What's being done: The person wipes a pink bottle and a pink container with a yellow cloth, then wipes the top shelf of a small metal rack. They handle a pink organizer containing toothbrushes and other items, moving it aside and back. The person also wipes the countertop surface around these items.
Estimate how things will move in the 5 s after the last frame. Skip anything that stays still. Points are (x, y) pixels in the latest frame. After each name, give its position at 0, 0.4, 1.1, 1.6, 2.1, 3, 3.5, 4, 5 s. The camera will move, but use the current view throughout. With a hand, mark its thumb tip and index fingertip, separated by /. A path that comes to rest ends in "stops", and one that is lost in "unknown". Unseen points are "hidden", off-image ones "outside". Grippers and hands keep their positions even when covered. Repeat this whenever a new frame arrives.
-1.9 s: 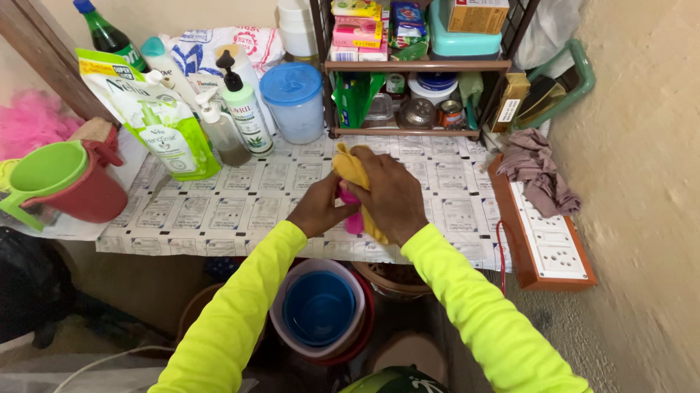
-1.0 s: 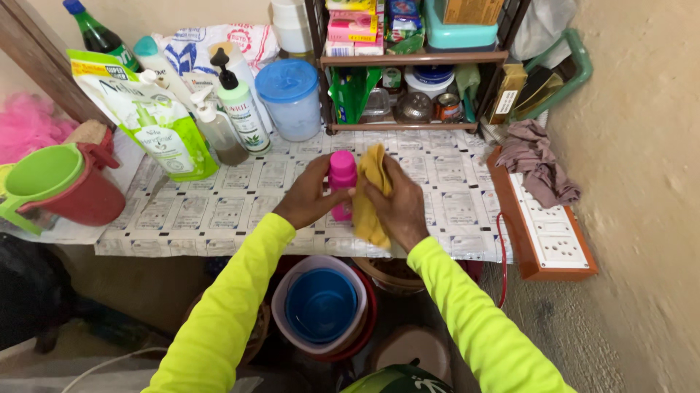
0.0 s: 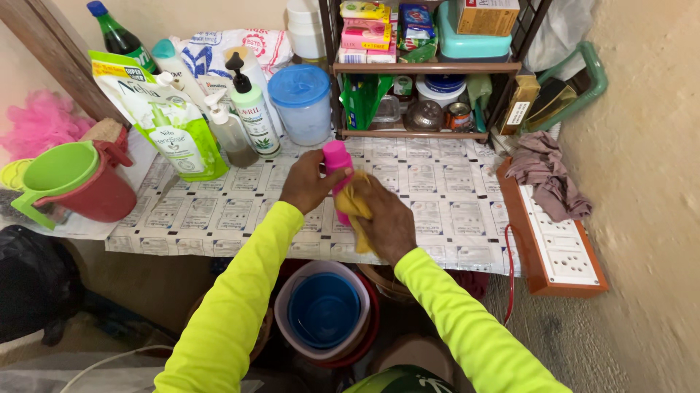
pink bottle: (340, 178) (337, 170) (342, 188) (348, 192) (356, 183) (340, 187) (348, 189) (361, 191) (341, 169)
yellow cloth: (353, 205) (347, 204) (373, 195) (375, 201) (388, 212) (377, 209) (381, 189) (393, 199) (363, 187)
left hand: (349, 172)/(337, 158) (348, 169)/(334, 162) (342, 185)/(340, 155) (355, 188)/(349, 162) (348, 187)/(350, 160) (328, 190)/(326, 159) (339, 200)/(344, 171) (350, 204)/(358, 177) (350, 153)/(320, 169)
right hand: (358, 219)/(357, 185) (349, 226)/(342, 200) (371, 169)/(371, 157) (377, 168)/(369, 162) (384, 178)/(383, 173) (368, 178)/(373, 170) (377, 178)/(379, 162) (390, 179)/(390, 168) (362, 202)/(365, 168)

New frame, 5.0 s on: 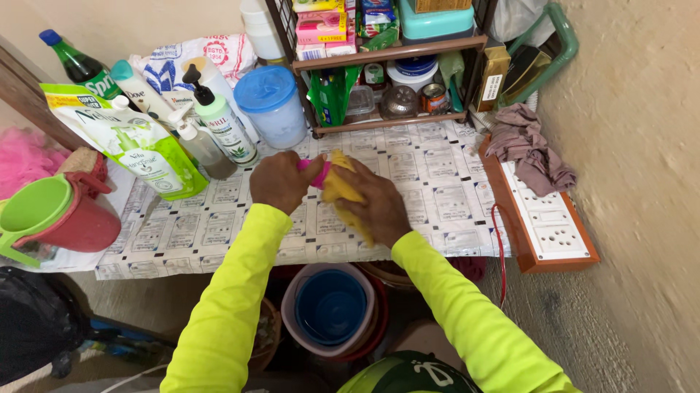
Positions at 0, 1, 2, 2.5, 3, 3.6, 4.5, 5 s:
pink bottle: (318, 175) (327, 184) (337, 181) (339, 189) (342, 192) (335, 192) (321, 178) (367, 10)
yellow cloth: (342, 190) (357, 203) (360, 195) (373, 197) (372, 189) (366, 203) (411, 205) (417, 196)
left hand: (325, 158)/(297, 178) (323, 161)/(296, 182) (334, 191)/(329, 164) (327, 200)/(323, 171) (326, 202)/(331, 178) (325, 197)/(333, 180) (313, 161)/(311, 138) outside
right hand: (344, 206)/(342, 171) (352, 190)/(355, 159) (353, 171)/(356, 156) (363, 168)/(365, 162) (359, 171)/(361, 163) (350, 181)/(347, 170) (401, 194)/(412, 164) (364, 93)/(389, 47)

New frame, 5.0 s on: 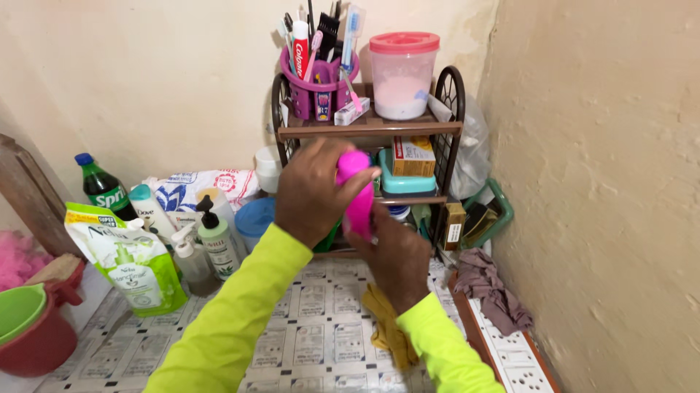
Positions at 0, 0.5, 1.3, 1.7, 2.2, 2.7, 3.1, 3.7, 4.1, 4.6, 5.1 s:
pink bottle: (357, 194) (400, 35) (347, 74) (342, 75) (347, 63) stops
pink toothbrush organizer: (319, 87) (319, 87) (319, 87) (319, 87) (319, 87) (304, 86) (312, 83) (312, 84) (308, 61) (291, 37) (239, 134)
dark comb with blue handle: (311, 22) (311, 22) (311, 22) (311, 22) (311, 22) (311, 22) (311, 22) (302, 15) outside outside (198, 36)
packaged blue toothbrush: (351, 39) (351, 39) (351, 39) (351, 39) (351, 39) (351, 39) (351, 39) (342, 40) (343, 25) outside (252, 43)
left hand: (375, 174)/(351, 153) (337, 66)/(318, 47) (309, 95)/(301, 81) (324, 94)/(316, 78) (307, 125)/(294, 101) (288, 97)/(292, 93) (311, 88)/(313, 89) (302, 78)/(304, 81) (296, 64)/(295, 60) (258, 19)/(266, 19) (183, 123)/(201, 125)
right hand: (347, 233)/(367, 202) (402, 77)/(418, 48) (366, 109)/(368, 99) (360, 115)/(377, 117) (371, 110)/(382, 106) (327, 116)/(327, 91) (328, 123)/(332, 77) (318, 123)/(322, 80) (321, 103)/(334, 61) (326, 102)/(332, 86) (322, 115)/(322, 102)

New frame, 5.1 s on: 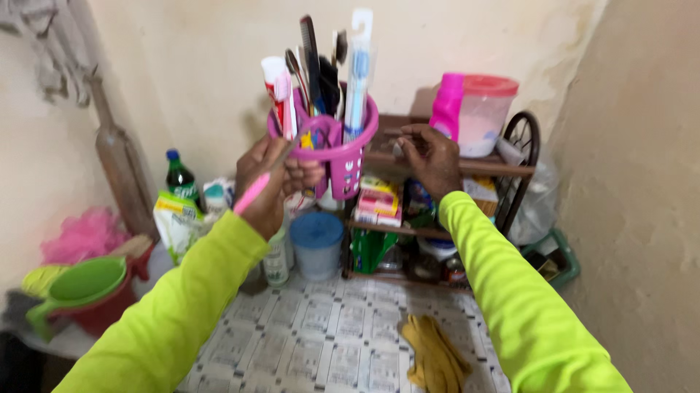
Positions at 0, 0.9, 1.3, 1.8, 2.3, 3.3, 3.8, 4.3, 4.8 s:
yellow cloth: (434, 354) (434, 354) (425, 342) (396, 311) (400, 335) (389, 346) stops
pink toothbrush organizer: (326, 151) (360, 321) (364, 317) (362, 316) (366, 315) (355, 319) stops
white toothbrush: hidden (328, 287) (329, 279) (329, 279) (329, 279) (329, 279) (327, 284) (327, 295) (304, 271)
dark comb with blue handle: (312, 63) (352, 289) (352, 281) stops
packaged blue toothbrush: (358, 74) (378, 309) (366, 306) stops
left hand: (283, 136)/(297, 139) (347, 348)/(336, 324) (306, 318)/(304, 303) (330, 282)/(340, 287) (329, 283)/(337, 285) (337, 269)/(332, 254) (330, 279)/(330, 266) (323, 298)/(327, 280) (292, 257)/(286, 241)
right hand: (402, 142)/(404, 129) (393, 306)/(387, 299) (422, 341)/(422, 315) (389, 281)/(382, 269) (402, 295)/(392, 299) (381, 282)/(386, 264) (351, 283)/(353, 262) (345, 279)/(345, 257) (329, 330)/(328, 302)

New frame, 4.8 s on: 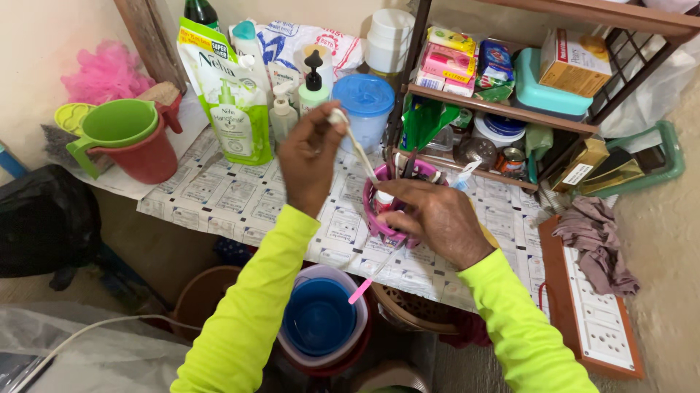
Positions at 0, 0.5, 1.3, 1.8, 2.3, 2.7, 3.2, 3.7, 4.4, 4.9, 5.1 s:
white toothbrush: (357, 147) (352, 192) hidden hidden hidden hidden hidden hidden hidden hidden hidden
dark comb with blue handle: (403, 169) (403, 169) (403, 169) (403, 169) (410, 161) (417, 133) (418, 132) (421, 140) (429, 167) (468, 154) (471, 152)
packaged blue toothbrush: (464, 177) (464, 177) (464, 177) (464, 177) (464, 177) (464, 177) (464, 177) (464, 177) (479, 217) (469, 209) (471, 208)
left hand: (343, 128)/(337, 106) (333, 176)/(319, 152) (366, 178)/(357, 146) (385, 166)/(389, 156) (410, 162)/(405, 152) (413, 101)/(408, 85) (419, 107)/(420, 89) (417, 119)/(417, 104) (428, 150)/(429, 138) (447, 177)/(455, 168) (445, 171)/(446, 165)
right hand: (379, 218)/(381, 187) (374, 174)/(377, 164) (457, 143)/(457, 130) (439, 166)/(445, 153) (427, 194)/(427, 175) (428, 193)/(426, 182) (445, 164)/(453, 154) (435, 202)/(435, 172) (453, 199)/(455, 177) (457, 190)/(458, 180) (464, 185)/(464, 179)

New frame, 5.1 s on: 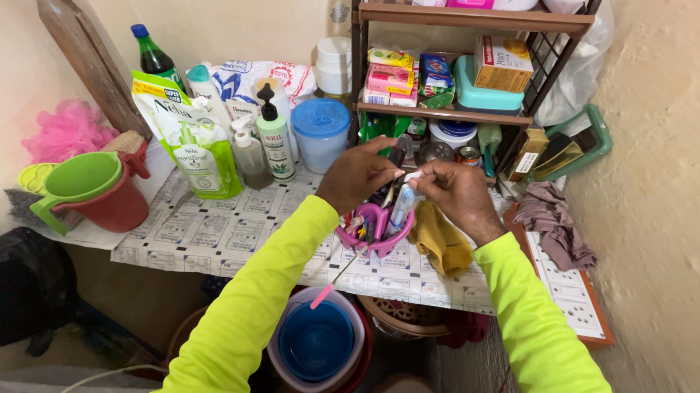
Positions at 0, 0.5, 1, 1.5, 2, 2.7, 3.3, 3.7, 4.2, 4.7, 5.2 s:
yellow cloth: (441, 240) (441, 240) (433, 238) (429, 236) (432, 219) (406, 218) (396, 246) (491, 200) (240, 212) (314, 213) (312, 203)
pink toothbrush organizer: (374, 222) (374, 222) (374, 222) (375, 219) (359, 221) (356, 217) (352, 213) stops
dark comb with blue handle: (400, 153) (391, 156) (381, 160) (372, 163) stops
left hand: (394, 174)/(395, 169) (356, 179)/(357, 167) (356, 176)/(356, 157) (348, 206)/(342, 205) (327, 199)/(319, 207) (326, 191)/(333, 197) (321, 191)/(323, 191) (306, 236)/(300, 195) (238, 196)/(225, 178) (311, 198)/(310, 190) (298, 187)/(307, 185)
right hand: (414, 184)/(414, 178) (399, 183)/(389, 172) (374, 183)/(370, 170) (417, 256)/(422, 216) (435, 213)/(438, 196) (413, 206)/(405, 194) (392, 254)/(395, 227) (483, 207)/(521, 183) (430, 169)/(430, 154) (390, 191)/(383, 179) (394, 187)/(387, 175)

